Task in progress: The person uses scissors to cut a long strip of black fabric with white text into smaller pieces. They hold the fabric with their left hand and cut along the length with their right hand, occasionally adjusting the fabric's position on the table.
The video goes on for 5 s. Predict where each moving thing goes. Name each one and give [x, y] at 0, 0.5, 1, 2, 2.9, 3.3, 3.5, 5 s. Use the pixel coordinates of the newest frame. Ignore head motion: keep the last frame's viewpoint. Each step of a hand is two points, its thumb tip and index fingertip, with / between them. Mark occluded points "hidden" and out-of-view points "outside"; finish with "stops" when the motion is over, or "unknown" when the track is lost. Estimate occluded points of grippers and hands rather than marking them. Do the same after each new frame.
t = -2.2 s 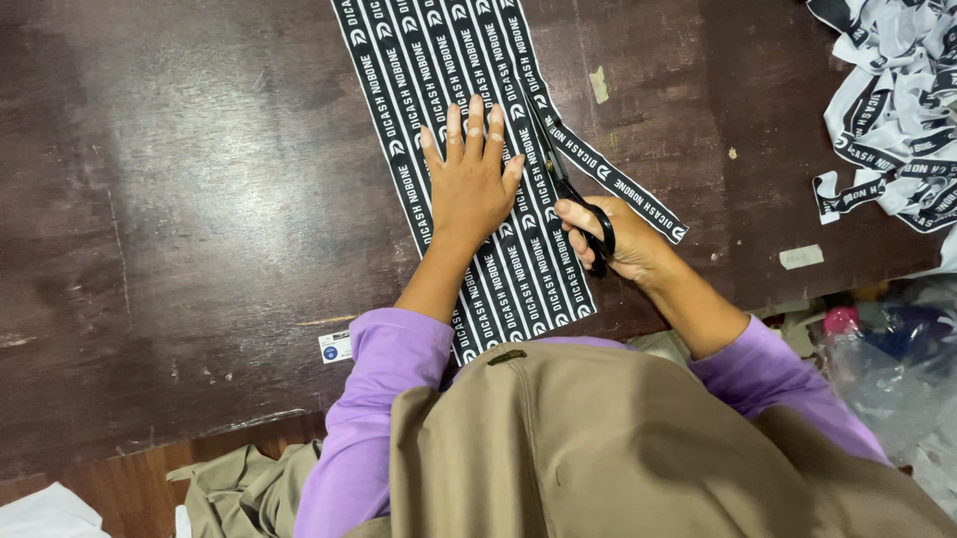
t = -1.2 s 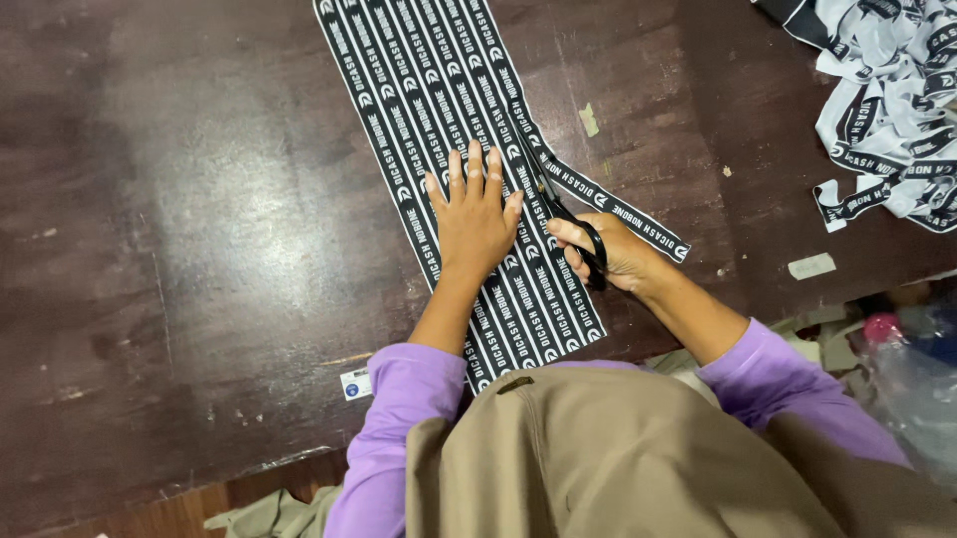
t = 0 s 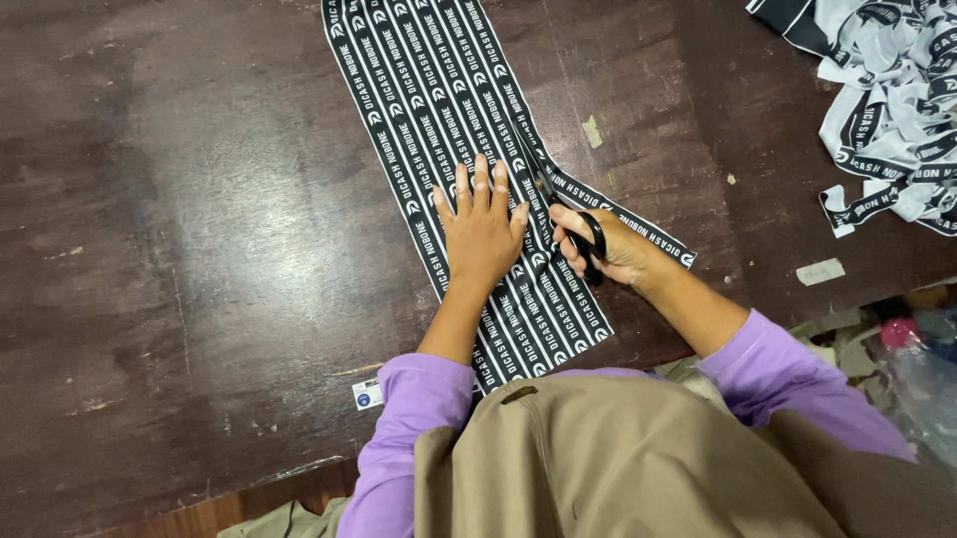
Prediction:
black scissors: [558, 208] [553, 199] [550, 193] [550, 177] [574, 272] [607, 265] [633, 246] [656, 105]
black fabric with white text: [467, 191] [465, 189] [467, 189] [484, 201] [451, 208] [436, 219] [475, 209] [524, 196]
left hand: [525, 204]/[500, 163] [525, 204]/[501, 162] [526, 203]/[501, 162] [522, 186]/[497, 147] [402, 96]/[377, 74] [521, 214]/[512, 151] [584, 234]/[570, 185] [534, 202]/[509, 156]
right hand: [552, 207]/[554, 237] [546, 200]/[550, 228] [541, 195]/[547, 222] [543, 190]/[547, 219] [568, 300]/[577, 307] [600, 298]/[608, 308] [629, 283]/[628, 292] [641, 159]/[662, 123]

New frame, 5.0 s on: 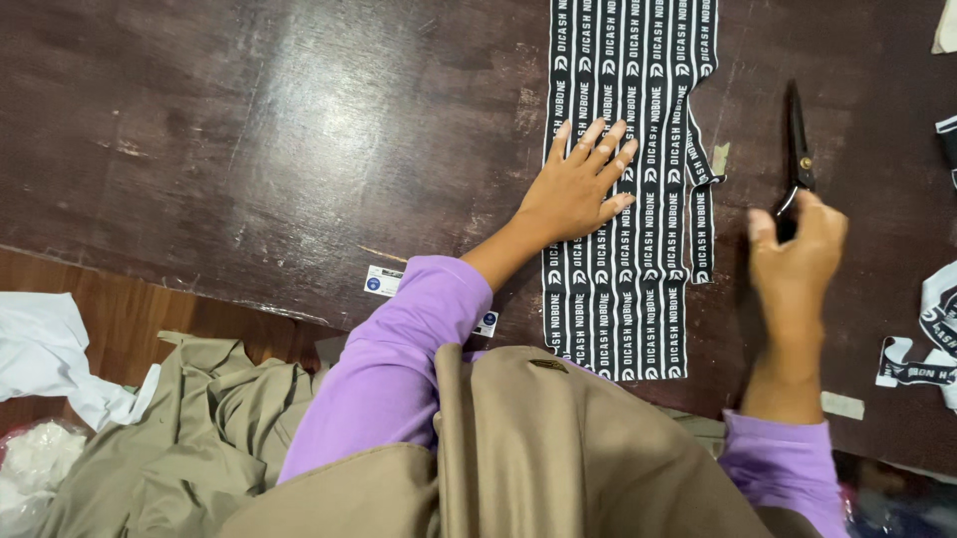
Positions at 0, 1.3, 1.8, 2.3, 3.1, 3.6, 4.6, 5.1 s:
black scissors: [799, 172] [797, 202] [797, 202] [797, 202] [796, 208] [801, 283] [708, 340] [706, 342]
black fabric with white text: [625, 187] [624, 230] [630, 235] [626, 231] [625, 223] [621, 221] [608, 225] [607, 227]
left hand: [633, 197]/[635, 141] [638, 222]/[640, 150] [658, 226]/[649, 156] [630, 234]/[628, 172] [656, 288]/[668, 226] [644, 297]/[652, 235] stops
right hand: [757, 214]/[800, 192] [657, 352]/[732, 325] [637, 319]/[708, 281] [636, 383]/[700, 346] [768, 241]/[810, 227] [777, 321]/[790, 323] [700, 364]/[690, 390] [698, 372]/[691, 396]

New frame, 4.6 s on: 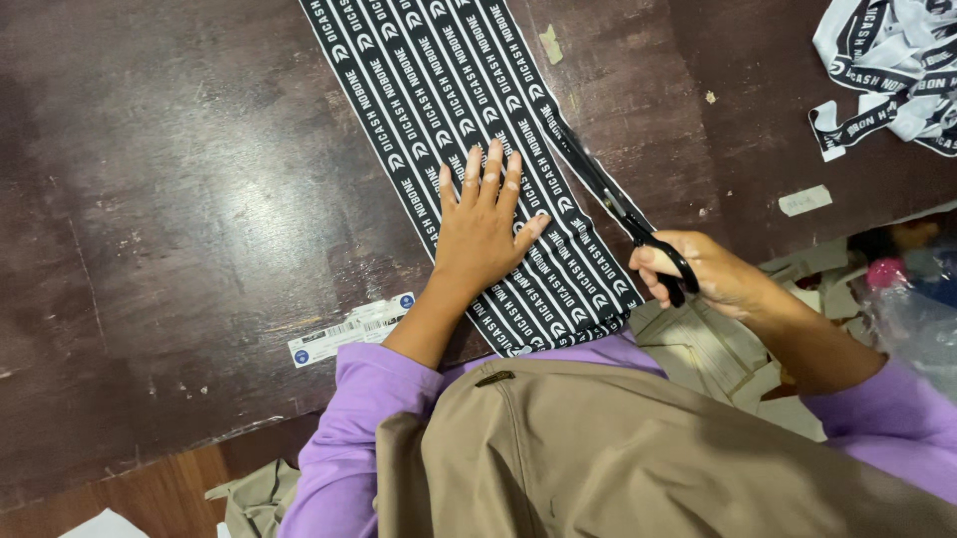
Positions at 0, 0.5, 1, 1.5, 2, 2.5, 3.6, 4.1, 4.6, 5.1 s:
black scissors: [631, 221] [630, 225] [614, 219] [603, 219] [600, 217] [593, 211] [596, 205] stops
right hand: [634, 249]/[642, 278] [635, 258]/[646, 282] [614, 244]/[628, 274] [607, 239]/[608, 263] [599, 243]/[613, 265] [592, 228]/[594, 249] [595, 220]/[598, 243] stops

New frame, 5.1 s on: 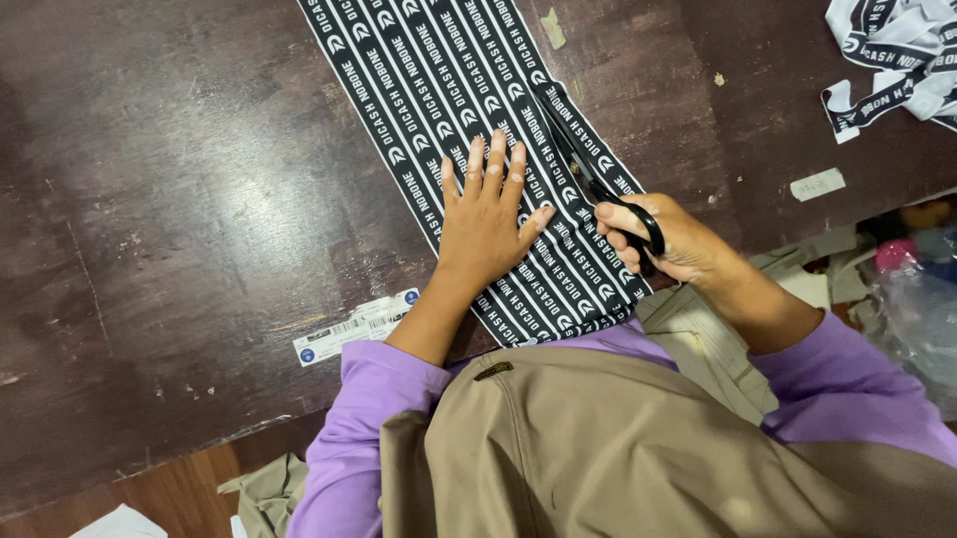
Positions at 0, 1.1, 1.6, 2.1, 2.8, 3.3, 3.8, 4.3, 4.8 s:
black scissors: [600, 190] [593, 182] [589, 179] [586, 173] [582, 166] [580, 161] [578, 157] [573, 151] [571, 147]
right hand: [599, 207]/[601, 230] [588, 200]/[593, 221] [586, 195]/[593, 218] [584, 190]/[591, 214] [580, 178]/[586, 205] [578, 172]/[584, 199] [575, 166]/[582, 195] [569, 159]/[576, 189] [569, 154]/[574, 184]

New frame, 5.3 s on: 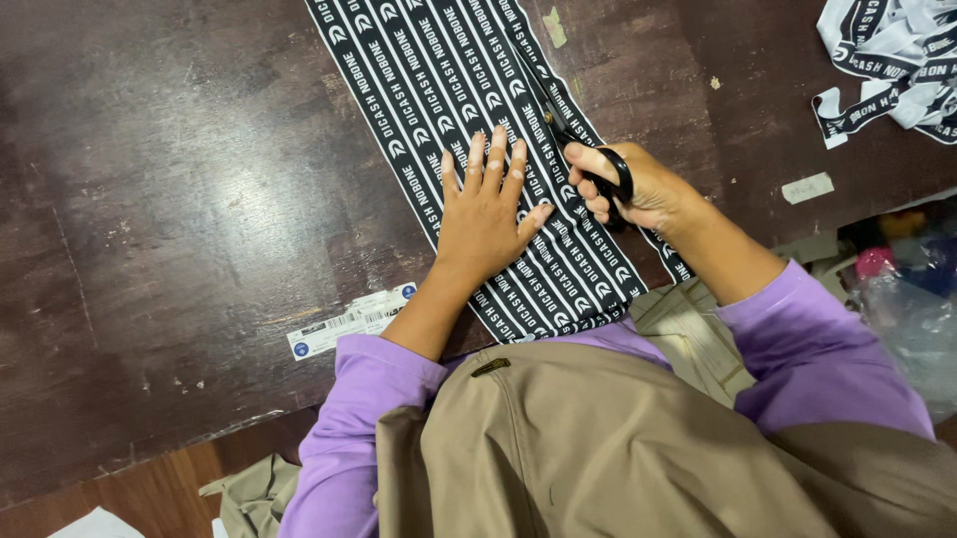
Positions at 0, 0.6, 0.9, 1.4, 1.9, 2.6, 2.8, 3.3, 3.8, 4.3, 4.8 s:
black scissors: [568, 140] [565, 137] [565, 134] [562, 129] [559, 123] [553, 116] [553, 115] [551, 111] [550, 110] [549, 106] [546, 101]
right hand: [568, 148]/[572, 179] [562, 144]/[570, 175] [566, 137]/[569, 171] [561, 131]/[566, 165] [559, 125]/[563, 160] [548, 121]/[556, 153] [550, 121]/[558, 152] [546, 114]/[555, 149] [544, 115]/[555, 148] [540, 116]/[553, 140] [537, 110]/[552, 136]

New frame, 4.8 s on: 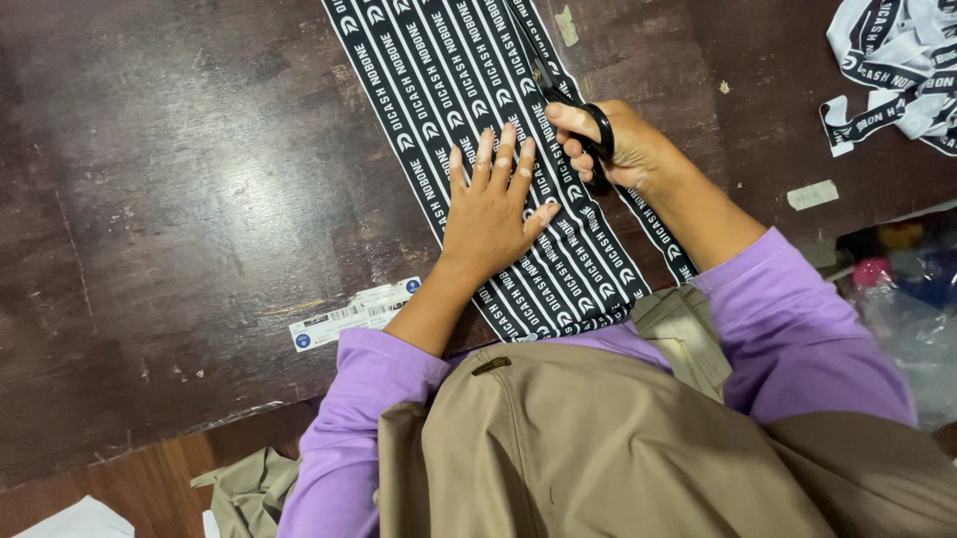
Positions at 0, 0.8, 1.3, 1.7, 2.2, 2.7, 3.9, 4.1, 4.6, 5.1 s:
black scissors: [556, 100] [555, 91] [552, 84] [552, 82] [552, 77] [548, 73] [549, 67] [546, 66] [546, 62] [546, 57]
right hand: [546, 109]/[561, 135] [543, 88]/[556, 122] [537, 84]/[551, 113] [536, 77]/[551, 111] [539, 70]/[549, 108] [532, 68]/[545, 104] [531, 60]/[543, 95] [526, 66]/[543, 90] [524, 55]/[540, 89] [520, 47]/[538, 82]

